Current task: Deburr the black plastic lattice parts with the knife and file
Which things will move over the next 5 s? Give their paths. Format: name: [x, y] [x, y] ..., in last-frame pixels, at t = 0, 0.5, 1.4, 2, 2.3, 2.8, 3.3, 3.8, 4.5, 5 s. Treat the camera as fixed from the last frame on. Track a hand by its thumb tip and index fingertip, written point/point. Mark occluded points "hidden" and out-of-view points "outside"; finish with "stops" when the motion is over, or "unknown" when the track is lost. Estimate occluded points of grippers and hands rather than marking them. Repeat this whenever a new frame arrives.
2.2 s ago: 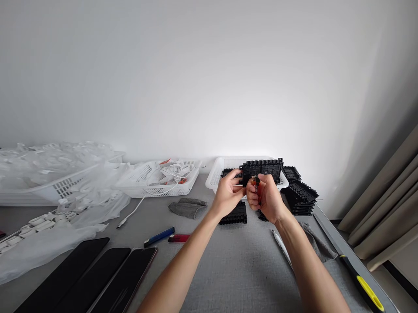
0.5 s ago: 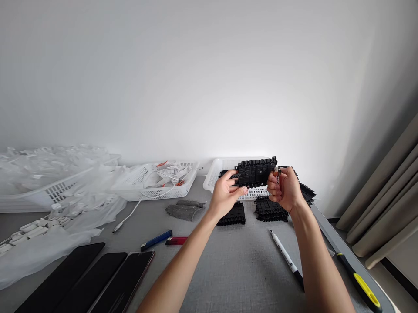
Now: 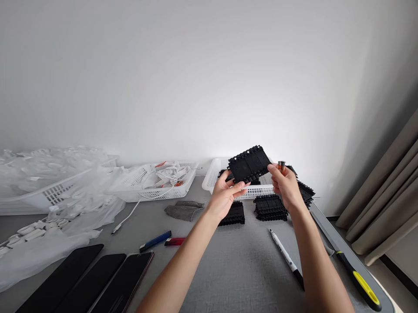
black plastic lattice part: [250, 165] [255, 177] [252, 178] [246, 185] [240, 189] [240, 185] [244, 173] stops
orange lighter: [281, 170] [282, 171] [275, 173] [271, 174] [266, 177] [270, 175] [273, 174] [272, 173] [275, 173] [269, 180]
left hand: [247, 183]/[238, 171] [242, 178]/[240, 170] [244, 185]/[241, 174] [236, 176]/[237, 173] [234, 173]/[235, 174] [236, 175]/[233, 167] [237, 177]/[236, 173] [237, 178]/[237, 173] [243, 188]/[238, 172] [242, 185]/[237, 174]

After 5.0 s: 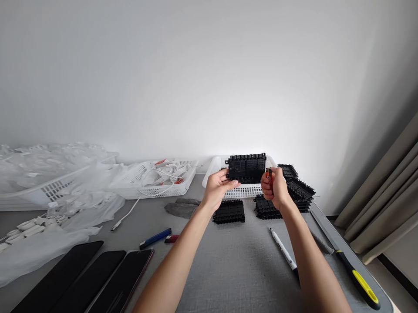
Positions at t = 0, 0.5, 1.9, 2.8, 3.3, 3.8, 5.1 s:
black plastic lattice part: [247, 169] [250, 170] [245, 165] [254, 179] [251, 174] [257, 174] [257, 174]
orange lighter: [270, 178] [271, 179] [276, 171] [280, 168] [264, 181] [259, 185] [260, 183]
left hand: [242, 183]/[237, 172] [245, 186]/[241, 173] [242, 181]/[236, 171] [249, 187]/[245, 174] [247, 185]/[245, 179] [250, 188]/[252, 179] [248, 188]/[251, 177]
right hand: [268, 168]/[269, 181] [268, 170]/[269, 181] [260, 167]/[270, 172] [266, 172]/[273, 171] [262, 166]/[262, 182] [256, 176]/[258, 187] [257, 174]/[258, 185]

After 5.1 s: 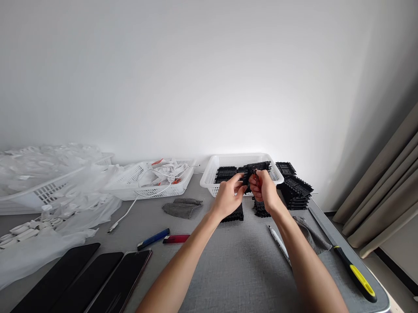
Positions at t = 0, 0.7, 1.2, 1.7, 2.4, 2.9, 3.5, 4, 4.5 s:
black plastic lattice part: [255, 172] [244, 167] [254, 171] [251, 169] [258, 172] [257, 171] [253, 169] [257, 172] [247, 165]
orange lighter: [257, 182] [276, 167] [286, 164] [284, 167] [248, 183] [255, 181] [277, 174] [256, 181] [287, 164]
left hand: [246, 187]/[249, 176] [245, 182]/[238, 171] [250, 186]/[245, 173] [248, 184]/[242, 170] [253, 187]/[251, 175] [254, 187]/[251, 175] [250, 184]/[245, 171] [254, 186]/[250, 175] [247, 180]/[240, 170]
right hand: [255, 172]/[256, 183] [261, 168]/[271, 170] [272, 162]/[280, 168] [286, 156]/[280, 174] [249, 171]/[252, 189] [255, 171]/[258, 186] [274, 165]/[277, 177] [255, 171]/[257, 186] [269, 161]/[280, 168]

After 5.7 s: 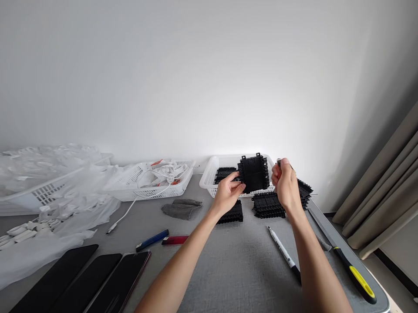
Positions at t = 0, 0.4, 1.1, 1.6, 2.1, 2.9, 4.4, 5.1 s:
black plastic lattice part: [253, 173] [256, 173] [257, 174] [252, 172] [251, 172] [248, 183] [248, 161] [249, 162]
orange lighter: [281, 166] [259, 178] [265, 178] [271, 173] [278, 167] hidden [283, 170] [283, 169]
left hand: [247, 184]/[244, 174] [250, 186]/[248, 177] [251, 187]/[248, 176] [247, 184]/[245, 175] [243, 178]/[238, 169] [233, 184]/[238, 179] [239, 173]/[235, 168] [238, 173]/[236, 179]

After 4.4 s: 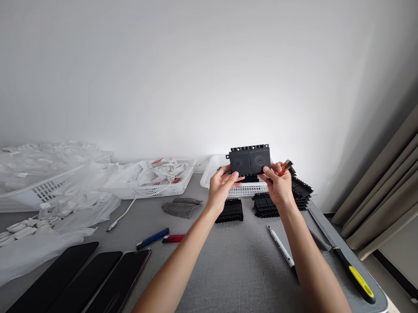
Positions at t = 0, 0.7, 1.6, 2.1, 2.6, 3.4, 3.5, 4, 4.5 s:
orange lighter: [284, 170] [284, 168] [286, 169] [285, 169] [285, 163] [250, 184] [250, 184] [256, 181] [262, 179]
left hand: [240, 172]/[236, 168] [240, 172]/[237, 178] [239, 173]/[237, 167] [239, 173]/[236, 167] [236, 171]/[231, 166] [242, 176]/[237, 170] [242, 176]/[237, 170] [240, 175]/[235, 169] [238, 173]/[232, 168]
right hand: [264, 168]/[278, 174] [264, 167]/[279, 174] [265, 167]/[281, 174] [266, 167]/[280, 173] [283, 160]/[279, 174] [249, 176]/[251, 188] [248, 176]/[251, 188] [256, 167]/[256, 185] [261, 171]/[262, 181]

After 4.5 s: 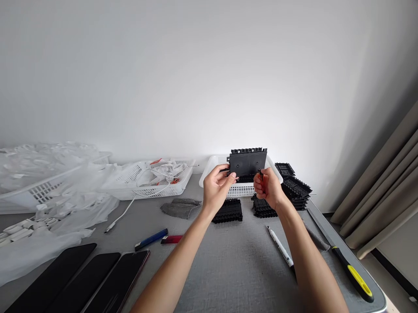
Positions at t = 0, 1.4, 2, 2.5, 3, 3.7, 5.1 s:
black plastic lattice part: [248, 163] [251, 166] [245, 167] [246, 167] [250, 179] [259, 190] [245, 176]
orange lighter: [261, 179] [284, 167] [296, 183] [297, 242] [298, 253] stops
file with yellow and black handle: [335, 251] [335, 251] [335, 251] [335, 251] [335, 251] [335, 251] [361, 251]
left hand: [238, 174]/[232, 169] [238, 174]/[234, 167] [234, 174]/[230, 170] [235, 175]/[231, 169] [238, 180]/[237, 179] [239, 183]/[241, 163] [241, 182]/[235, 168]
right hand: [260, 171]/[261, 182] [267, 168]/[278, 170] [289, 186]/[289, 187] [299, 245]/[294, 241] [288, 218]/[276, 214] [280, 188]/[277, 185] [361, 260]/[367, 265]

